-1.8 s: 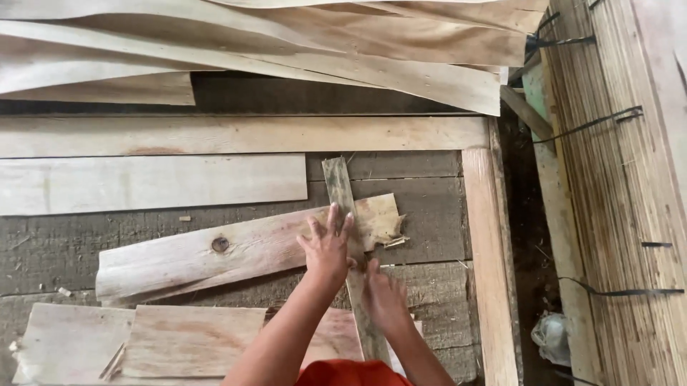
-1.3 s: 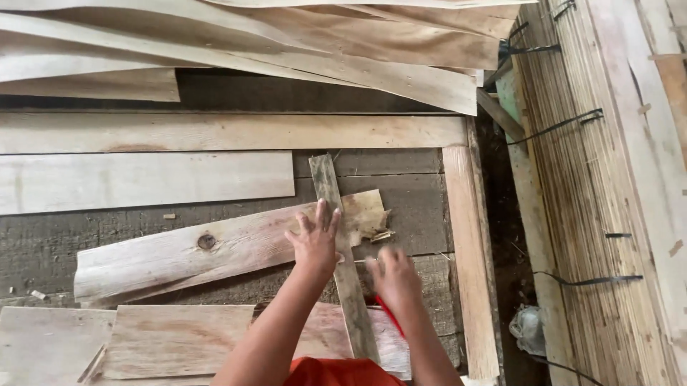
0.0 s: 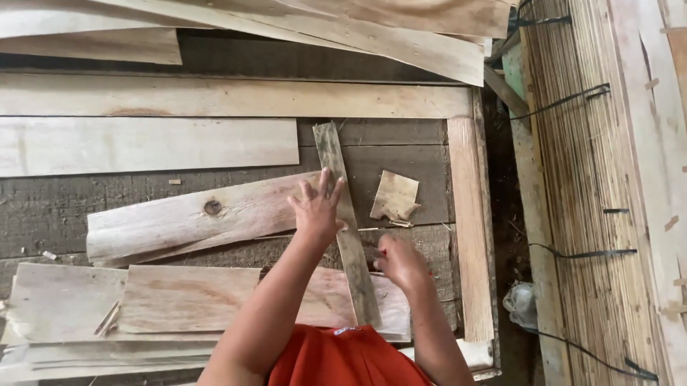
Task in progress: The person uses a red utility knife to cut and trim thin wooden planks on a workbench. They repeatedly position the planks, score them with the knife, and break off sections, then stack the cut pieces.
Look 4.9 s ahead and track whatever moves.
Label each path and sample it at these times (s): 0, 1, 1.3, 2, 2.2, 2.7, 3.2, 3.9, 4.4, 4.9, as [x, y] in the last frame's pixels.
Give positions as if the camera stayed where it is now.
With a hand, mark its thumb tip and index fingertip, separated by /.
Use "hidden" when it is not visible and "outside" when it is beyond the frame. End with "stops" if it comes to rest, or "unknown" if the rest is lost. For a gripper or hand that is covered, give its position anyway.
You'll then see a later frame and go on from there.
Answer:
red utility knife: hidden hidden [411, 221] [402, 252] [401, 252] [389, 222] [385, 238] [393, 210] [388, 242] [400, 210]
thin wooden plank with a knot: [220, 216] [218, 215] [217, 215] [222, 215] [222, 214] [221, 222] [242, 130] [323, 139] [382, 170] [415, 165]
narrow weathered wooden straightedge: [347, 225] [348, 227] [348, 227] [387, 233] [386, 234] [383, 238] [383, 238] [389, 237] [350, 283] [350, 283]
small wooden offcut: [395, 197] [398, 193] [400, 221] [409, 230] stops
left hand: [343, 228]/[340, 184] [345, 225]/[336, 188] [315, 217]/[316, 181] [308, 227]/[310, 179] [305, 224]/[309, 176] [313, 209]/[324, 190] [301, 199]/[280, 195] [273, 172]/[281, 172] [337, 173]/[338, 164] [343, 203]/[353, 172]
right hand: [375, 272]/[379, 259] [374, 207]/[399, 194] [389, 237]/[411, 210] [390, 250]/[398, 232] [389, 249]/[396, 237] [371, 226]/[390, 210] [376, 215]/[388, 219] [374, 225]/[395, 206] [380, 212]/[382, 215] [409, 187]/[416, 189]

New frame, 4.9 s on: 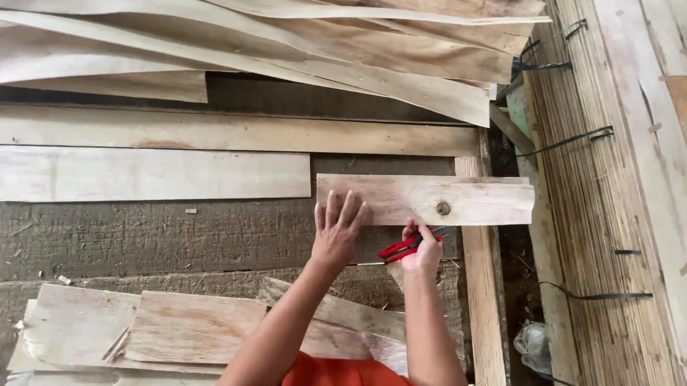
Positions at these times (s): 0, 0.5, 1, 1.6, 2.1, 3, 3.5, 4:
red utility knife: [410, 246] [410, 255] [395, 221] [345, 179] [328, 159] [374, 237] [376, 304] [409, 290]
narrow weathered wooden straightedge: [360, 316] [360, 316] [360, 316] [360, 316] [360, 316] [360, 316] [351, 308] [382, 287]
left hand: [354, 237]/[365, 207] [357, 229]/[362, 204] [357, 228]/[364, 206] [337, 212]/[333, 188] [340, 212]/[324, 186] [347, 222]/[349, 205] [324, 260]/[335, 242] [367, 279]/[363, 253]
right hand: [419, 223]/[426, 225] [407, 229]/[412, 233] [382, 227]/[395, 207] [342, 186]/[343, 169] [320, 168]/[322, 144] [365, 246]/[372, 240] [374, 325]/[379, 307] [401, 299]/[399, 285]

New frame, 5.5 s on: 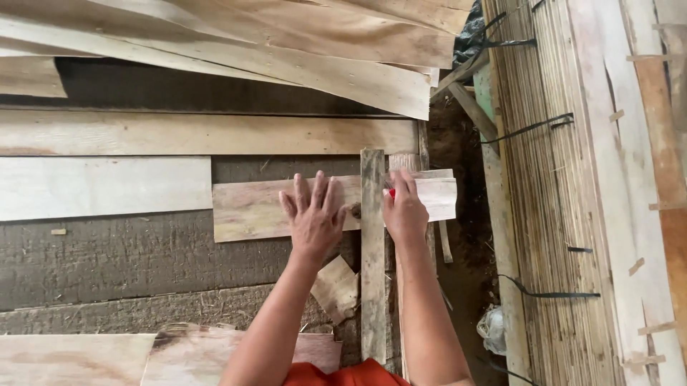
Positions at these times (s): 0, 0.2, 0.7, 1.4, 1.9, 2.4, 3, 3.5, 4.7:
red utility knife: [392, 194] [391, 192] [393, 194] [382, 251] [386, 254] [387, 259] [385, 261] [385, 270] [386, 270]
narrow weathered wooden straightedge: [372, 255] [372, 255] [372, 255] [382, 257] stops
left hand: [346, 208]/[334, 180] [347, 208]/[335, 180] [348, 208]/[337, 180] [349, 217]/[366, 186] [376, 218]/[377, 192] [379, 224]/[378, 193] [380, 224]/[377, 193] [381, 226]/[378, 192] [385, 226]/[377, 195]
right hand: [385, 193]/[391, 177] [382, 191]/[388, 171] [384, 195]/[389, 178] [367, 256]/[387, 223] [366, 254]/[388, 221] [369, 261]/[391, 227] [368, 261]/[390, 229] [368, 272]/[388, 240] [373, 273]/[390, 242]

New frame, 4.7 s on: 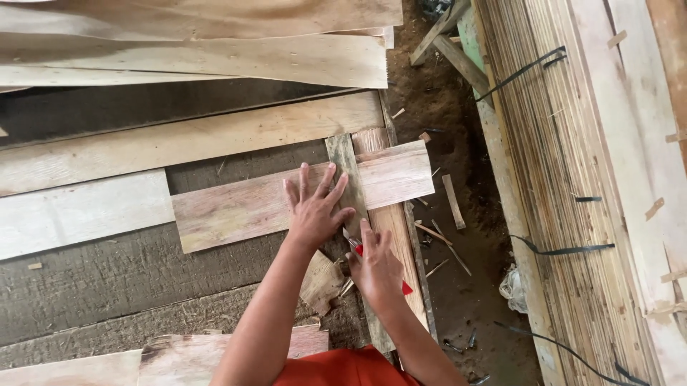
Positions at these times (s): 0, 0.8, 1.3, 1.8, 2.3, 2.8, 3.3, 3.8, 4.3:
red utility knife: [365, 254] [391, 249] [397, 222] [375, 197] [362, 163] [371, 202] [368, 211] [368, 203] [370, 218]
right hand: [352, 259]/[365, 225] [383, 250]/[387, 243] [388, 202]/[389, 203] [365, 183]/[371, 180] [355, 175]/[363, 178] [345, 174]/[356, 177] [352, 184]/[357, 186] [368, 218]/[370, 217] [372, 237]/[375, 232]

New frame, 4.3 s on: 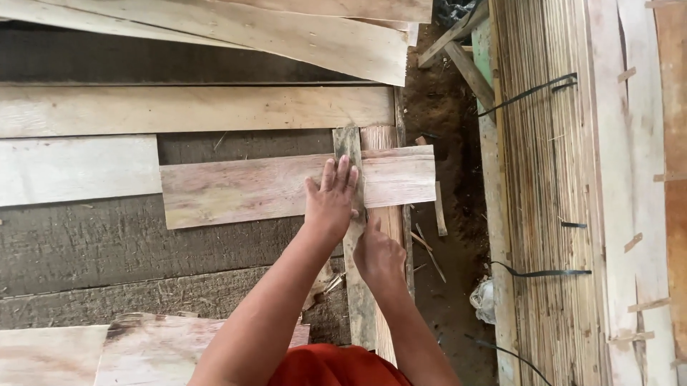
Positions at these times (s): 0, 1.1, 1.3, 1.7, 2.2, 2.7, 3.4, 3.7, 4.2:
red utility knife: [367, 218] [373, 201] [372, 212] [367, 201] [369, 215] [377, 223] [375, 200] [374, 200] [367, 189]
right hand: [367, 237]/[369, 232] [350, 169]/[364, 173] [355, 175]/[364, 182] [366, 219]/[368, 215] [366, 233]/[369, 231] [366, 202]/[375, 205] [360, 170]/[366, 175] [355, 168]/[364, 173] [363, 198]/[368, 203]

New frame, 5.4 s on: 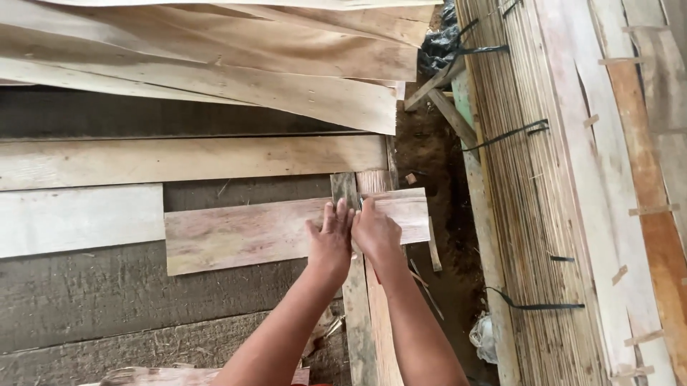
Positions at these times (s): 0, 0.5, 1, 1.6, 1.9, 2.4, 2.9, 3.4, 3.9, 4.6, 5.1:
red utility knife: [370, 241] [361, 201] [361, 215] [368, 276] [371, 302] [362, 272] [384, 287] [379, 302] [344, 364] stops
thin wooden plank with a knot: [297, 229] [300, 230] [300, 230] [297, 229] [297, 229] [299, 230] [303, 250] [156, 344] [215, 340] [228, 329] [234, 309]
narrow weathered wooden straightedge: [355, 283] [355, 278] [354, 278] [352, 281] [353, 285] [356, 283] [375, 287] [366, 301] stops
left hand: [349, 249]/[352, 215] [348, 251]/[351, 215] [346, 245]/[352, 213] [354, 258]/[350, 209] [355, 256]/[350, 209] [335, 242]/[331, 200] [338, 271]/[330, 215] [220, 343]/[201, 276] [246, 380]/[248, 307] [269, 369]/[284, 311] [265, 347]/[283, 302]
right hand: [356, 213]/[363, 216] [353, 209]/[361, 214] [358, 226]/[361, 226] [363, 276]/[366, 263] [362, 279]/[371, 266] [343, 284]/[365, 264] [361, 290]/[390, 273] [378, 278]/[385, 277] [373, 292]/[369, 293] [383, 314]/[377, 307] [374, 283]/[368, 268]

